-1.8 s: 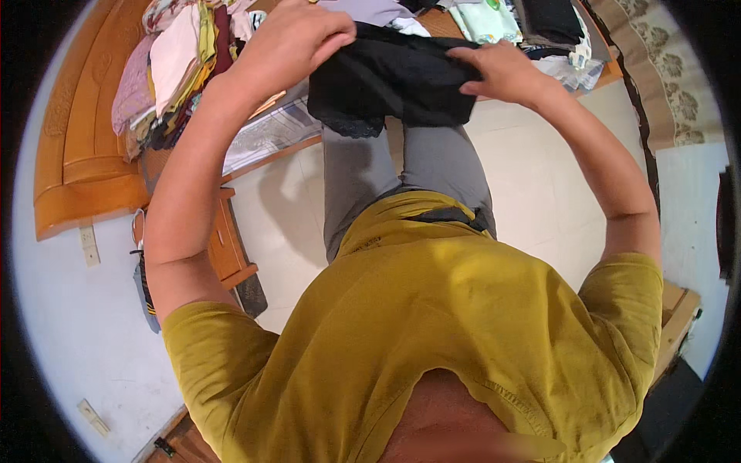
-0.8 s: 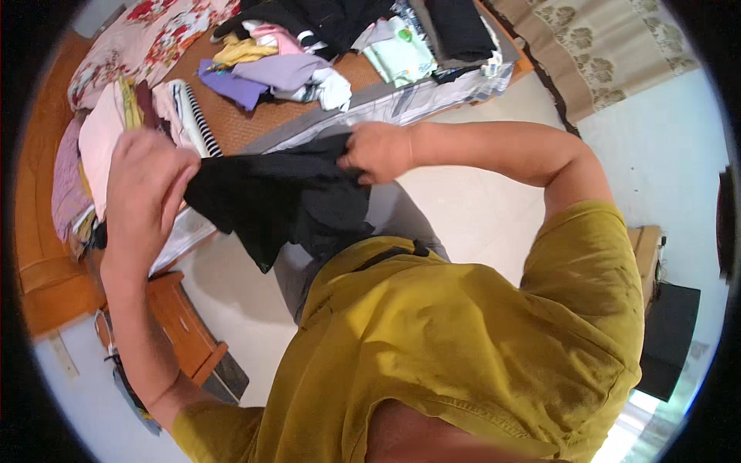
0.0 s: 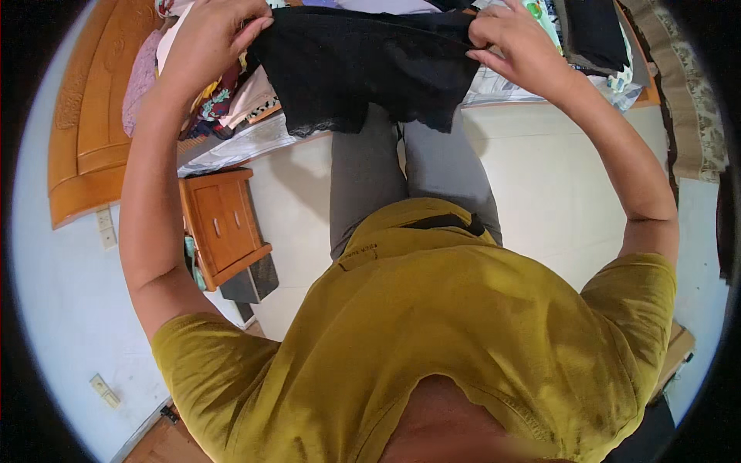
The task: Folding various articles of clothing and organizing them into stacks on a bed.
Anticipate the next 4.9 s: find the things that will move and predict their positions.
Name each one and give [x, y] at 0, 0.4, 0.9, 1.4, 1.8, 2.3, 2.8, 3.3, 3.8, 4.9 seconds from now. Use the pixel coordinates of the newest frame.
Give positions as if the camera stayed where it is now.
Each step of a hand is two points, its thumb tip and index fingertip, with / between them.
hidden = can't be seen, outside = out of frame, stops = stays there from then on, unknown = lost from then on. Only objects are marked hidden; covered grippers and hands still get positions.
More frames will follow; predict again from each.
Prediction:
black lace-trimmed shorts: [368, 64] [413, 30] [402, 85] [388, 127] [393, 108] [401, 116] [405, 111] [334, 83] [352, 138] [317, 84]
left hand: [265, 18]/[263, 8] outside [315, 145]/[320, 114] [349, 196]/[351, 175] [379, 173]/[381, 152] [402, 157]/[403, 146] [413, 150]/[394, 113] [290, 38]/[288, 14] [323, 176]/[329, 164] [294, 38]/[308, 36]
right hand: [480, 54]/[485, 42] [520, 7]/[524, 0] [496, 145]/[484, 133] [443, 182]/[427, 163] [416, 152]/[402, 142] [424, 128]/[413, 113] [429, 98]/[415, 72] [389, 48]/[384, 35] [396, 176]/[387, 161] [349, 104]/[344, 73]

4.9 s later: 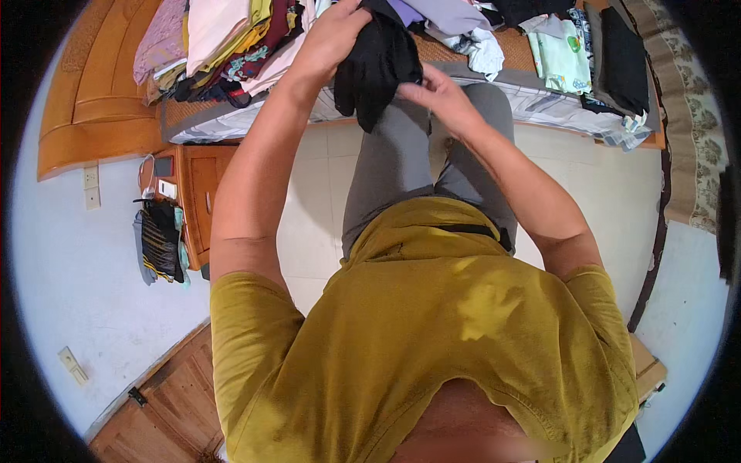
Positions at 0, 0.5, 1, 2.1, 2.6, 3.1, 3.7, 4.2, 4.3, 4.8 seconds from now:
black lace-trimmed shorts: [376, 64] [374, 10] [389, 136] [388, 103] [396, 121] [375, 85] [362, 49] [370, 45] [367, 34] [367, 32]
pile of lavender, purple and white clothes: [449, 19] [449, 19] [449, 19] [449, 19] [449, 19] [449, 19] [441, 10] outside outside [504, 50]
left hand: [365, 10]/[376, 13] outside [348, 158]/[358, 148] [396, 132]/[384, 104] [361, 126]/[369, 128] [330, 129]/[336, 127] [384, 95]/[383, 85] [390, 50]/[384, 29] [388, 37]/[380, 17] [383, 35]/[375, 18]
right hand: [405, 92]/[401, 60] [411, 23]/[414, 4] [412, 185]/[418, 167] [397, 118]/[402, 94] [406, 116]/[412, 111] [367, 74]/[360, 71] [389, 23]/[375, 10] [439, 0]/outside outside outside

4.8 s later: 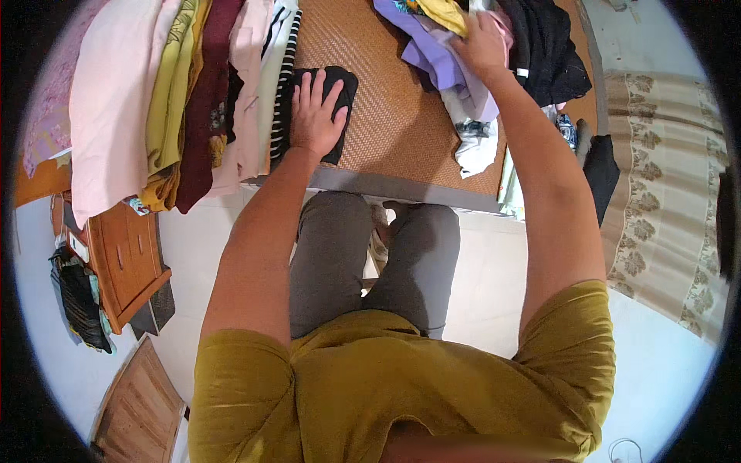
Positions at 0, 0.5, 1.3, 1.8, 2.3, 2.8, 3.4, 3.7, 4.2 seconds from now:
light yellow garment: [447, 14] [578, 48] [528, 383] [396, 287] [406, 282] [409, 297] [457, 320] [410, 288] [372, 264]
left hand: [343, 107]/[341, 80] [346, 105]/[345, 78] [430, 404]/[470, 376] [299, 285]/[288, 275] [389, 271]/[397, 257] [411, 270]/[408, 247] unknown

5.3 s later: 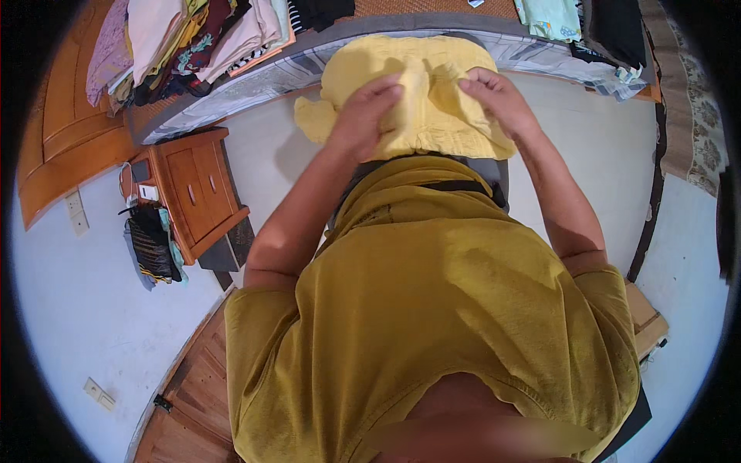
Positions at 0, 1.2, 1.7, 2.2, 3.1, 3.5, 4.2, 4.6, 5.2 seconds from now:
light yellow garment: [415, 98] [483, 87] [410, 55] [434, 45] [457, 66] [445, 58] [464, 13] [403, 7] [671, 131]
left hand: [398, 88]/[405, 80] [507, 12]/outside outside outside [493, 39]/[476, 32] [465, 20]/[452, 12] unknown
right hand: [463, 83]/[466, 91] [468, 4]/[435, 2] [486, 63]/[487, 40] [466, 74]/[503, 29] [459, 78]/[503, 35] [489, 75]/[502, 45] unknown

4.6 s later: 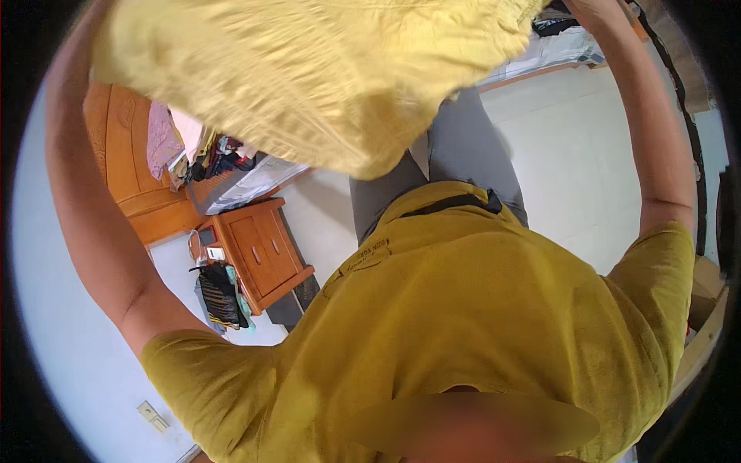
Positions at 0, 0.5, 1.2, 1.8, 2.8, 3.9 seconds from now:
light yellow garment: [330, 69] [627, 46] [396, 127] [399, 120] [395, 128] [419, 101]

